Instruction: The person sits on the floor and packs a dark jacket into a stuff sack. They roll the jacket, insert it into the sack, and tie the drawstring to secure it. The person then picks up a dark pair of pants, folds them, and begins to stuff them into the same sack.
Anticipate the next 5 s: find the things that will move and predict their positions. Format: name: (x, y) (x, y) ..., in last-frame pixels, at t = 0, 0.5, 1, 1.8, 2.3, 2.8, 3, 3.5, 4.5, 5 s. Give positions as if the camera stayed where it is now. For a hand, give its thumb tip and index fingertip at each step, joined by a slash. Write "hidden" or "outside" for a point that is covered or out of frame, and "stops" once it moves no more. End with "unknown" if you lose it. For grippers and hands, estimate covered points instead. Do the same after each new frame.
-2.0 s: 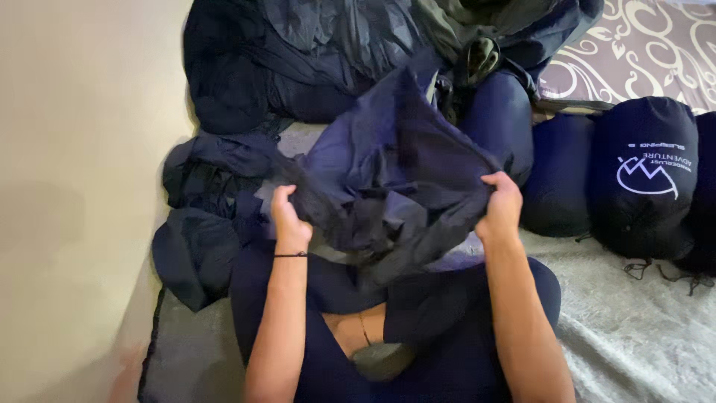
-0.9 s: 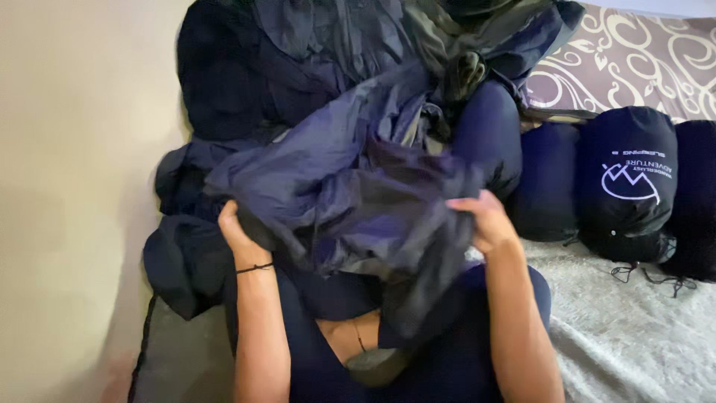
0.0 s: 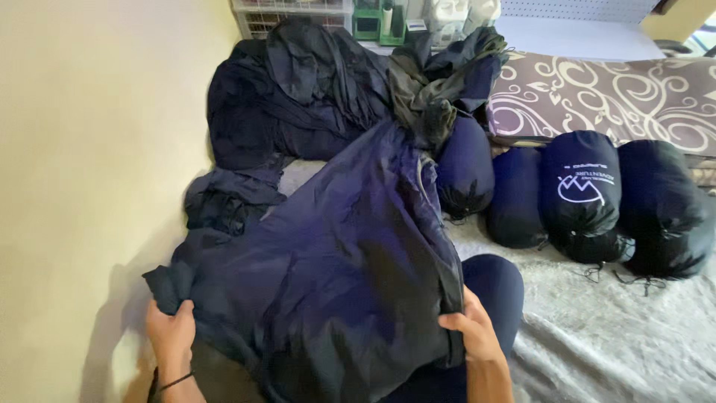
dark navy zippered jacket with olive lining: (336, 269) (363, 280) (323, 263) (308, 272) (347, 236) (353, 222) (354, 221) (362, 214) (367, 203) (374, 199)
left hand: (187, 310)/(182, 301) (213, 309)/(163, 295) (392, 282)/(397, 263) (396, 278)/(402, 249) (376, 301)/(384, 259) (374, 271)/(372, 243) (393, 262)/(368, 244) (378, 249)/(371, 237) (372, 243)/(365, 223) (391, 188)/(370, 209)
right hand: (442, 325)/(436, 297) (500, 309)/(497, 289) (369, 364)/(365, 350) (366, 392)/(368, 376) (405, 265)/(395, 255) (391, 256)/(395, 255) (392, 247)/(395, 252) (390, 239)/(391, 242) (407, 192)/(408, 196) (399, 182)/(396, 183)

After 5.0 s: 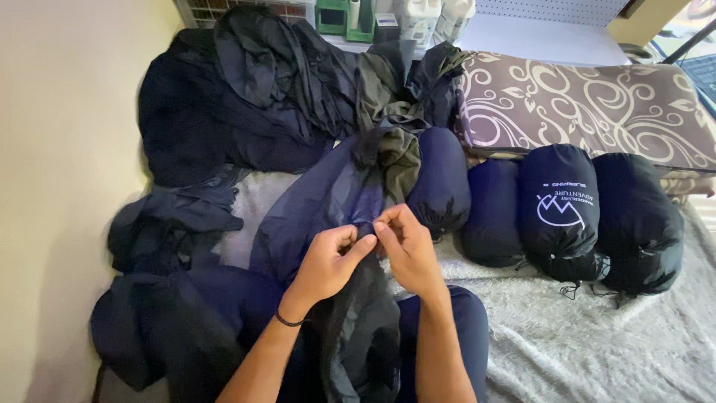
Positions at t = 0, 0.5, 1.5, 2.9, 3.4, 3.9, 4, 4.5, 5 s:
dark navy zippered jacket with olive lining: (352, 252) (348, 261) (344, 267) (338, 271) stops
left hand: (373, 241)/(348, 265) (348, 241)/(341, 256) (353, 251)/(338, 261) (339, 232)/(332, 265) (338, 232)/(326, 267) (326, 225)/(326, 259) (335, 233)/(335, 256) (350, 241)/(341, 250) (339, 236)/(325, 240)
right hand: (382, 230)/(380, 232) (357, 244)/(371, 263) (386, 251)/(393, 269) (370, 267)/(383, 275) (382, 255)/(385, 271) (366, 278)/(379, 280) (370, 267)/(382, 276) (377, 260)/(391, 277) (382, 257)/(392, 271)

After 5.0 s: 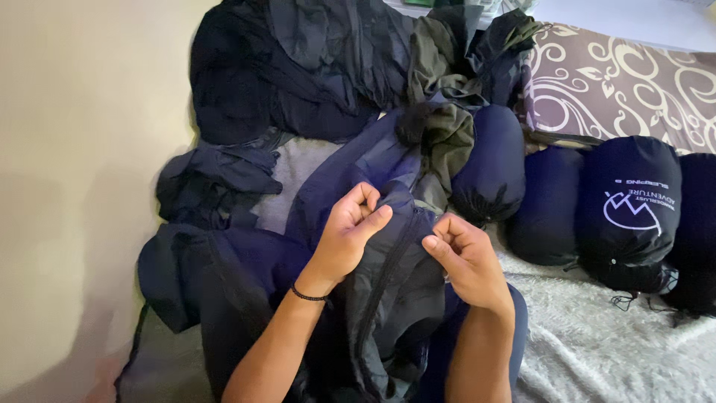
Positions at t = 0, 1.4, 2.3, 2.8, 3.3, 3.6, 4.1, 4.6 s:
left hand: (386, 213)/(370, 215) (401, 223)/(404, 241) (395, 230)/(384, 249) (395, 213)/(386, 239) (382, 211)/(372, 238) (380, 230)/(373, 240) (380, 221)/(368, 223) (393, 246)/(384, 238)
right hand: (429, 240)/(438, 256) (403, 254)/(417, 259) (408, 257)/(423, 262) (411, 250)/(429, 268) (425, 234)/(428, 252) (407, 240)/(405, 223) (407, 234)/(410, 237) (408, 233)/(406, 234)

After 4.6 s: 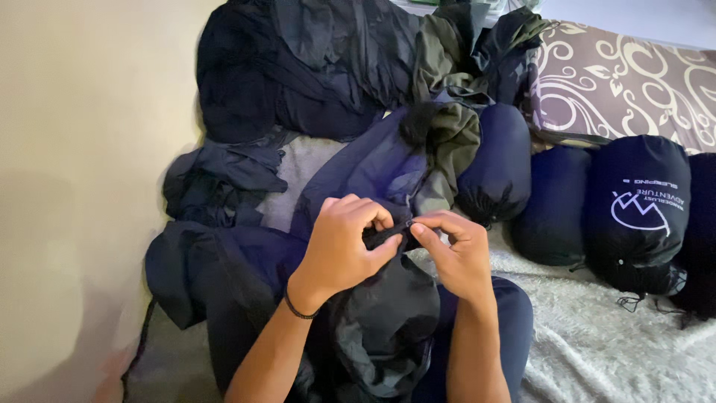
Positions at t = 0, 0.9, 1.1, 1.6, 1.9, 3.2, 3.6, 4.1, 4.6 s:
dark navy zippered jacket with olive lining: (380, 257) (383, 253) (383, 256) (380, 242) (374, 241) (377, 247) (379, 247) (381, 253) (381, 253)
left hand: (399, 244)/(389, 235) (394, 226)/(397, 218) (397, 237)/(396, 229) (357, 245)/(348, 243) (332, 245)/(327, 241) (385, 209)/(387, 233) (392, 210)/(388, 231) (396, 222)/(394, 236) (398, 237)/(386, 209)
right hand: (413, 231)/(411, 232) (429, 225)/(421, 238) (432, 223)/(424, 235) (463, 202)/(455, 208) (458, 207)/(449, 212) (410, 243)/(434, 236) (414, 233)/(418, 251) (422, 241)/(428, 256) (440, 233)/(444, 250)

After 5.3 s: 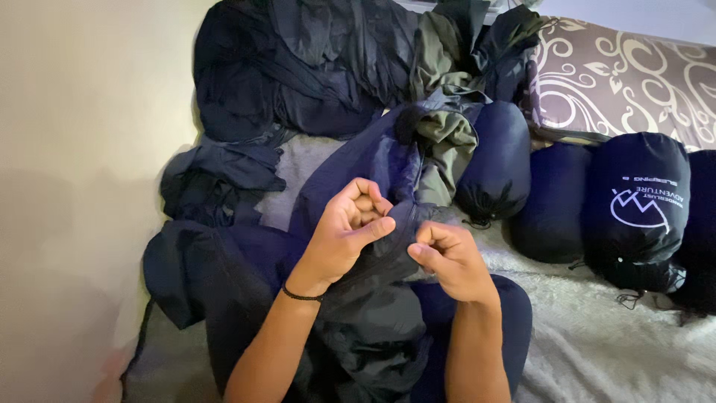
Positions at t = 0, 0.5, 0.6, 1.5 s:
left hand: (394, 225)/(380, 207) (390, 222)/(380, 207) (396, 224)/(385, 209) (384, 216)/(377, 248)
right hand: (409, 252)/(424, 267) (422, 219)/(414, 260) (414, 219)/(412, 248) (410, 226)/(421, 221)

